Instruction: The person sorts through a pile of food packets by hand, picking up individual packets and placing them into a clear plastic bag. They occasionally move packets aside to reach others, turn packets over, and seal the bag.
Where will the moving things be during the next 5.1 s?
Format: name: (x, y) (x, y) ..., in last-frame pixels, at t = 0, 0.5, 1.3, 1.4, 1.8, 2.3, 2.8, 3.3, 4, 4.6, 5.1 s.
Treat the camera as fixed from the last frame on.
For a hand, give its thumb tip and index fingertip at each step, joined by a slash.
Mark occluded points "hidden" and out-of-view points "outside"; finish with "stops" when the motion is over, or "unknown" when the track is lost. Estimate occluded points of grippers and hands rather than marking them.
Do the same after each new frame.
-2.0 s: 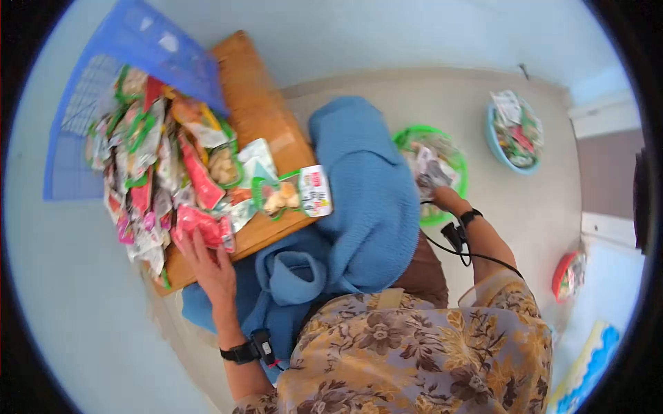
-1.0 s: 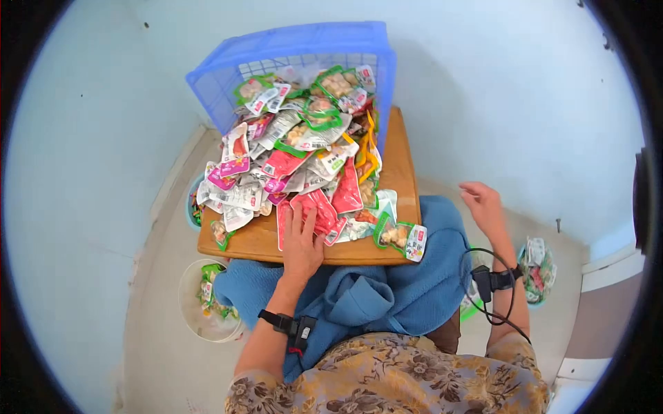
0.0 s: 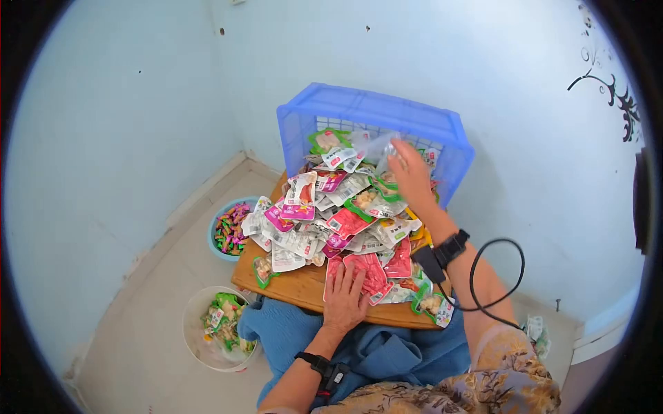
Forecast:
clear plastic zip bag: (377, 148) (396, 254) (409, 292) (409, 294) (404, 321) (394, 307) (368, 311) (309, 324) (307, 332) stops
left hand: (368, 296)/(362, 269) (362, 289)/(355, 264) (347, 298)/(346, 291) (335, 298)/(339, 293) (351, 304)/(363, 302) (339, 308)/(349, 316) (310, 312)/(317, 316) (248, 317)/(244, 318) (350, 339)/(345, 338) (339, 338)/(339, 344) (342, 342)/(341, 346)
right hand: (389, 159)/(394, 140) (432, 259)/(440, 225) (462, 292)/(465, 258) (465, 293)/(470, 259) (456, 307)/(448, 282) (450, 306)/(448, 275) (429, 302)/(429, 274) (358, 324)/(364, 326) (347, 320)/(350, 331) (350, 326)/(349, 334) (345, 335)/(345, 335)

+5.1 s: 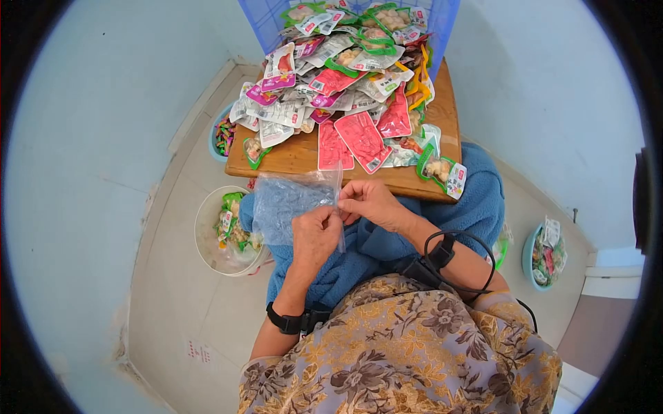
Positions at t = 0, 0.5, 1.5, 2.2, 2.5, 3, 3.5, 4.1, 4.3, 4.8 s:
clear plastic zip bag: (297, 208) (296, 210) (293, 211) (291, 215) (293, 216) (291, 216) (293, 207) (280, 208) stops
left hand: (336, 211)/(337, 218) (334, 209)/(331, 200) (335, 212)/(333, 209) (330, 213)/(330, 213) (330, 214)/(330, 215) (332, 215)/(329, 218) (281, 209)/(280, 206) (296, 206)/(294, 202) (295, 205)/(293, 201) (302, 203)/(299, 200)
right hand: (339, 203)/(340, 203) (340, 200)/(341, 206) (338, 196)/(337, 202) (333, 200)/(334, 205) (338, 196)/(341, 201) (333, 199)/(334, 205) (343, 202)/(345, 205) (342, 190)/(348, 185) (372, 156)/(385, 140) (372, 162)/(385, 151)

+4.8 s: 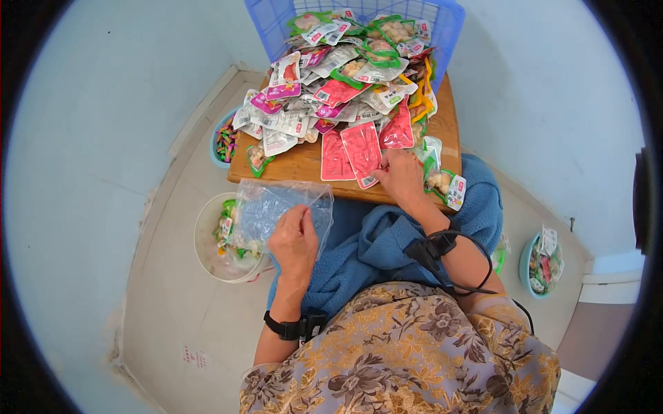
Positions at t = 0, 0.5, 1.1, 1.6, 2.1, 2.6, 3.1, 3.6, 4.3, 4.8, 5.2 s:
clear plastic zip bag: (283, 215) (286, 213) (294, 215) (284, 226) (277, 223) (283, 220) (295, 207) (294, 191) (298, 184) (302, 188) (302, 188)
red snack packet: (363, 154) (357, 170) (349, 203) (339, 201) (366, 200) (357, 218) (327, 203) (304, 184) (301, 169) stops
left hand: (306, 213)/(303, 209) (309, 208)/(304, 200) (334, 218)/(327, 203) (312, 213)/(316, 212) (310, 220)/(297, 197) (323, 216)/(319, 202) (336, 221)/(339, 199) (336, 216)/(342, 198) (320, 205)/(317, 187) (306, 202)/(304, 194) (301, 198)/(299, 192)
right hand: (374, 173)/(387, 163) (370, 175)/(361, 162) (347, 190)/(347, 188) (366, 193)/(362, 181) (381, 185)/(379, 187) (365, 204)/(361, 205) (346, 198)/(334, 194) (325, 181)/(316, 177) (335, 181)/(329, 173) (349, 191)/(341, 167) (347, 196)/(338, 168)

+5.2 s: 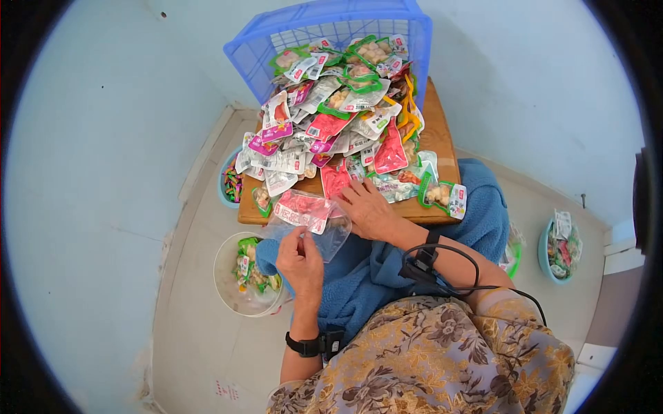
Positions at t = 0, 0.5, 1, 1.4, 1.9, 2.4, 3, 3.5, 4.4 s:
clear plastic zip bag: (306, 225) (304, 224) (308, 223) (303, 226) (292, 223) (295, 219) (300, 216) (309, 216) (314, 219)
red snack packet: (336, 184) (341, 193) (374, 184) (382, 212) (333, 225) (303, 209) stops
left hand: (306, 234)/(303, 229) (306, 232)/(303, 227) (313, 234)/(309, 226) (314, 231)/(311, 225) (327, 231)/(323, 223) (329, 229)/(328, 221) (334, 223)/(333, 216) (329, 227)/(322, 212) (331, 229)/(326, 228)
right hand: (351, 224)/(338, 200) (352, 218)/(348, 208) (400, 186)/(399, 190) (409, 197)/(398, 203) (352, 222)/(345, 228) (318, 208)/(311, 208) (317, 204)/(316, 211) (345, 207)/(338, 205) (414, 159)/(412, 145)

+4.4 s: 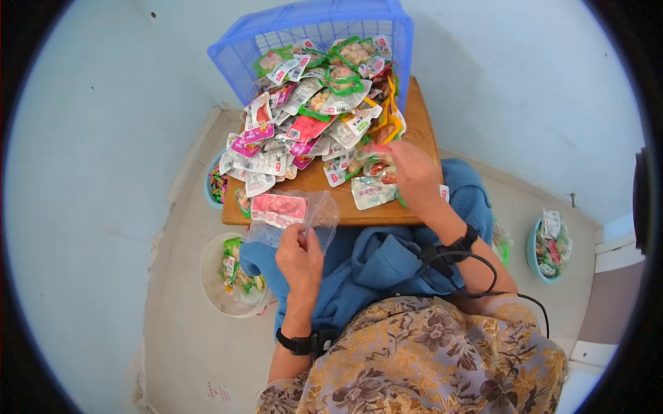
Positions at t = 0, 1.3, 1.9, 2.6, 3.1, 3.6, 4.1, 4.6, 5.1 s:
clear plastic zip bag: (293, 220) (284, 222) (283, 220) (278, 221) (274, 223) (282, 222) (292, 213) (298, 212) (315, 195)
red snack packet: (279, 208) (275, 210) (276, 209) (271, 208) (269, 212) (273, 209) (278, 201) (293, 198) (303, 182)
red snack packet: (279, 211) (275, 213) (276, 212) (271, 211) (269, 215) (271, 212) (275, 204) (290, 200) (300, 185)
red snack packet: (377, 152) (356, 239) (348, 242) (343, 214) (346, 223) (287, 228) (287, 218) (294, 213) (309, 195)
left hand: (309, 231)/(305, 229) (311, 230)/(312, 214) (316, 233)/(314, 230) (307, 229)/(305, 226) (309, 234)/(307, 218) (320, 233)/(321, 217) (332, 226)/(337, 208) (337, 225)/(341, 207) (356, 213)/(363, 196)
right hand: (392, 161)/(390, 147) (348, 217)/(349, 214) (333, 227)/(331, 220) (376, 213)/(373, 217) (371, 213)/(369, 217) (316, 218)/(313, 219) (302, 211)/(302, 207) (319, 202)/(304, 196) (338, 199)/(332, 196)

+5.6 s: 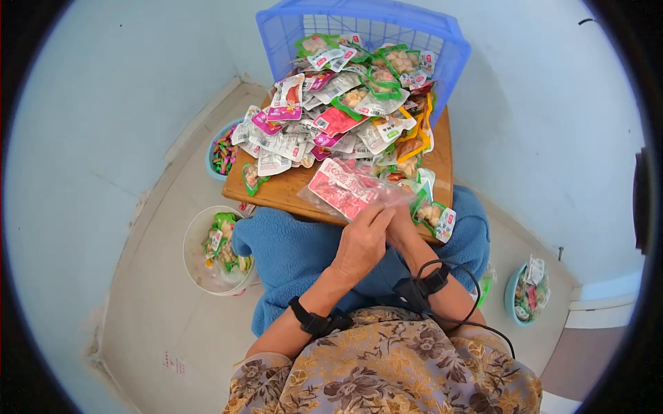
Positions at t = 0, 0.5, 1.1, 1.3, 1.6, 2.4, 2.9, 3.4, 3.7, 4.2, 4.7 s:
red snack packet: (347, 183) (346, 184) (348, 184) (349, 184) (353, 182) (357, 175) (347, 169) stops
red snack packet: (341, 190) (334, 200) (330, 199) (333, 203) (338, 204) (340, 203) (328, 193) stops
red snack packet: (337, 120) (337, 120) (337, 120) (337, 120) (337, 120) (337, 120) (337, 120) (337, 120) (334, 119) (331, 116) (363, 106)
left hand: (381, 223)/(392, 208) (381, 225)/(390, 208) (367, 223)/(368, 198) (350, 218)/(353, 193) (351, 220)/(358, 195) (347, 215)/(351, 190) (347, 208)/(351, 175) stops
right hand: (377, 198)/(371, 194) (371, 215)/(371, 218) (370, 204)/(372, 200) (367, 201)/(371, 198) (371, 198)/(375, 197) (387, 187)/(387, 191) (377, 174)/(377, 176) (394, 166)/(391, 156) (340, 141)/(336, 129) (337, 134)/(325, 125) (374, 88)/(371, 81)

